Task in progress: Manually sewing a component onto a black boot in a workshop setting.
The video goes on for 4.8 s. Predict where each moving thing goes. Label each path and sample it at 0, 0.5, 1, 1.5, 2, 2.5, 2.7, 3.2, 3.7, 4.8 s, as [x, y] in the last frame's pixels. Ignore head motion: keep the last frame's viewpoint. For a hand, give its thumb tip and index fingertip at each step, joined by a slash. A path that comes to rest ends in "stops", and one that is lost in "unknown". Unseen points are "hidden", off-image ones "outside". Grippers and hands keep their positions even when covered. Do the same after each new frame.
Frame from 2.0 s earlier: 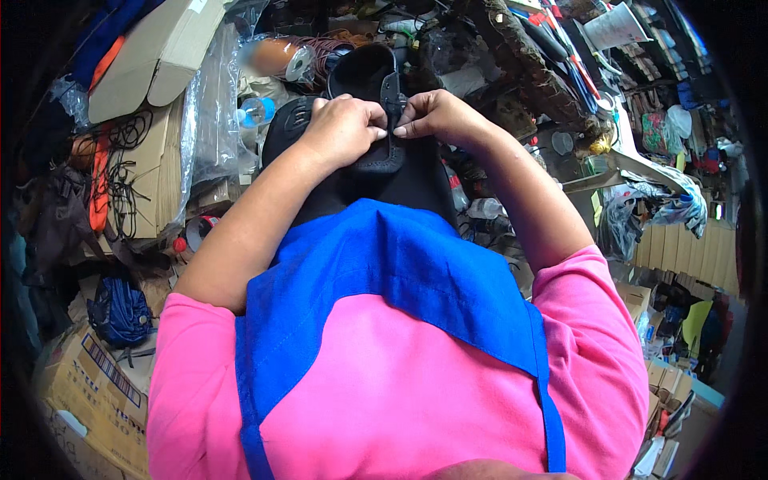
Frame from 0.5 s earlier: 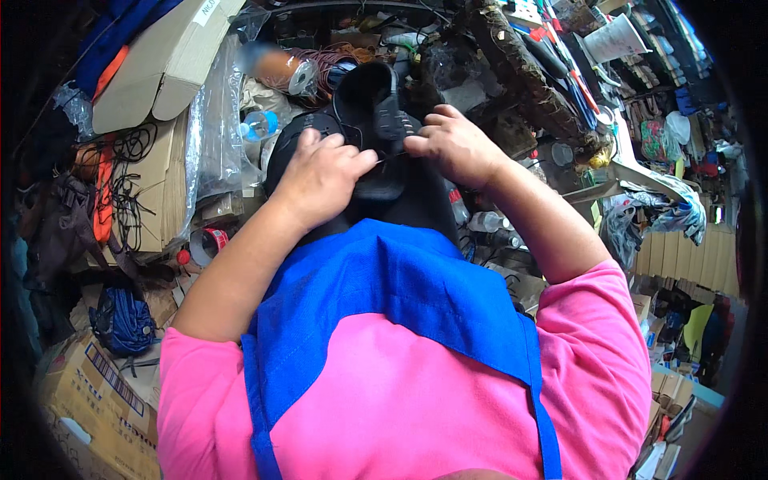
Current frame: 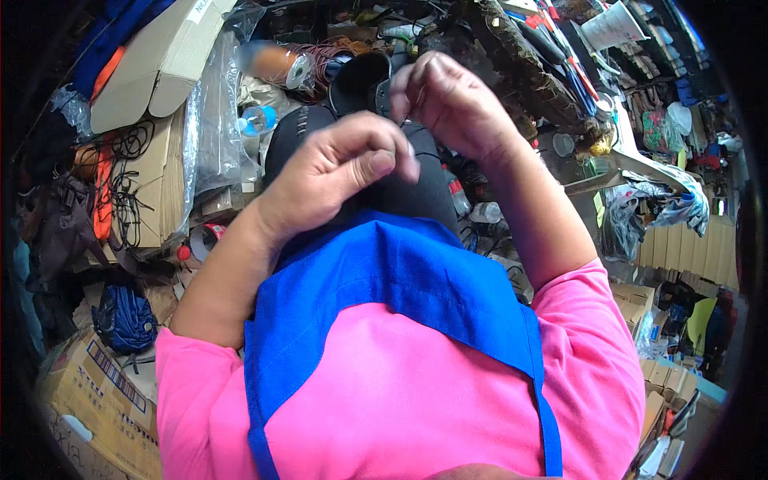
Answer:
black leather boot: [366, 102] [366, 102] [380, 116] [377, 116] [377, 118] [376, 118] [373, 116] stops
black thread with sewing needles: [406, 130] [365, 146] [404, 133] [408, 139] [397, 141] [394, 140] [384, 134] [380, 143] [396, 141] [371, 140]
left hand: [381, 158]/[387, 162] [163, 140]/[165, 133] [387, 130]/[387, 97] [383, 140]/[396, 122] [379, 145]/[393, 133] [373, 148]/[388, 138] [368, 137]/[376, 128] [350, 166]/[352, 139] [336, 81]/[364, 99] [185, 168]/[186, 154]
right hand: [431, 73]/[418, 89] [509, 167]/[506, 156] [422, 131]/[414, 122] [421, 141]/[418, 135] [419, 150]/[408, 140] [412, 155]/[410, 152] [406, 150]/[404, 147] [407, 146]/[410, 145] [444, 138]/[445, 139] [514, 138]/[496, 145]

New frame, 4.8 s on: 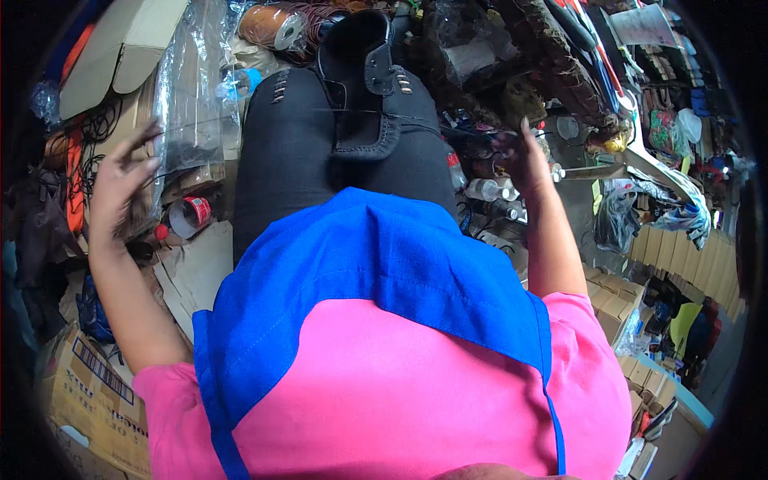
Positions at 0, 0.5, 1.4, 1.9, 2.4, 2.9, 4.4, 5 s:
black thread with sewing needles: [362, 112] [380, 122] [402, 110] [399, 107] [397, 108] [378, 113] [386, 108] [386, 109]
left hand: [153, 148]/[155, 132] [360, 174]/[367, 138] [372, 92]/[382, 52] [386, 100]/[397, 80] [376, 106]/[390, 83] [320, 103]/[345, 82] [359, 114]/[369, 105] [362, 117]/[359, 106]
right hand: [522, 119]/[500, 123] [393, 115]/[409, 107] [431, 124]/[414, 106] [427, 119]/[418, 107] [418, 110]/[408, 106] [419, 127]/[404, 112] [417, 115]/[396, 107] [406, 118]/[396, 102]

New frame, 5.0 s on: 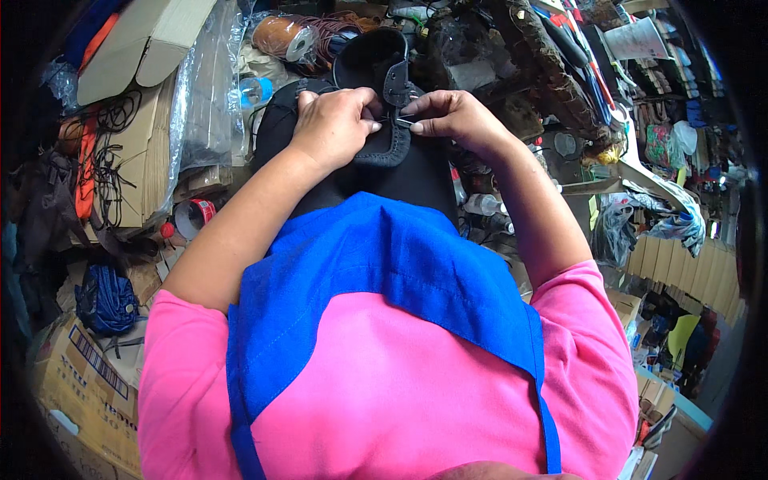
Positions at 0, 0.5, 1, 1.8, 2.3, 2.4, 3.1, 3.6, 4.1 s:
black thread with sewing needles: [395, 120] [395, 121] [399, 122] [406, 118] [399, 115] [390, 112] [405, 119] [361, 116] [408, 115]
left hand: [372, 127]/[369, 116] [367, 124]/[372, 114] [380, 125]/[376, 109] [369, 120]/[370, 112] [368, 124]/[373, 119] [366, 127]/[370, 122] [384, 137]/[385, 148] [68, 152]/[72, 142] [392, 113]/[393, 63]
right hand: [414, 129]/[404, 114] [422, 138]/[409, 119] [410, 129]/[407, 119] [426, 135]/[429, 130] [422, 117]/[424, 105] [415, 126]/[409, 116] [447, 63]/[424, 75] [532, 179]/[538, 174] [421, 117]/[420, 108]

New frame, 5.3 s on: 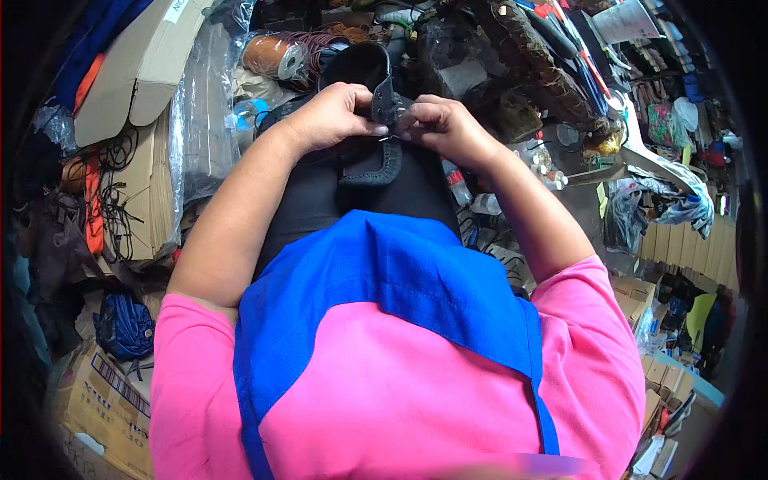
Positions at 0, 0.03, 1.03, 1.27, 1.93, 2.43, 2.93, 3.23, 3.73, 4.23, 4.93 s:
black thread with sewing needles: [390, 136] [390, 136] [372, 129] [390, 134] [389, 137] [391, 137] [391, 136] [387, 137] [383, 134] [389, 128] [373, 139]
left hand: [379, 134]/[389, 121] [377, 135]/[388, 121] [359, 132]/[372, 117] [376, 134]/[382, 120] [382, 134]/[393, 122] [378, 135]/[391, 125] [383, 134]/[396, 123] [374, 136]/[394, 127] [362, 140]/[385, 125] [362, 129]/[377, 115] [297, 156]/[303, 129]
right hand: [409, 137]/[404, 130] [410, 138]/[404, 131] [398, 143]/[393, 139] [413, 143]/[403, 137] [410, 144]/[398, 136] [411, 143]/[400, 137] [414, 142]/[399, 135] [415, 149]/[399, 139] [405, 152]/[402, 148] [413, 140]/[410, 136] [506, 108]/[483, 99]

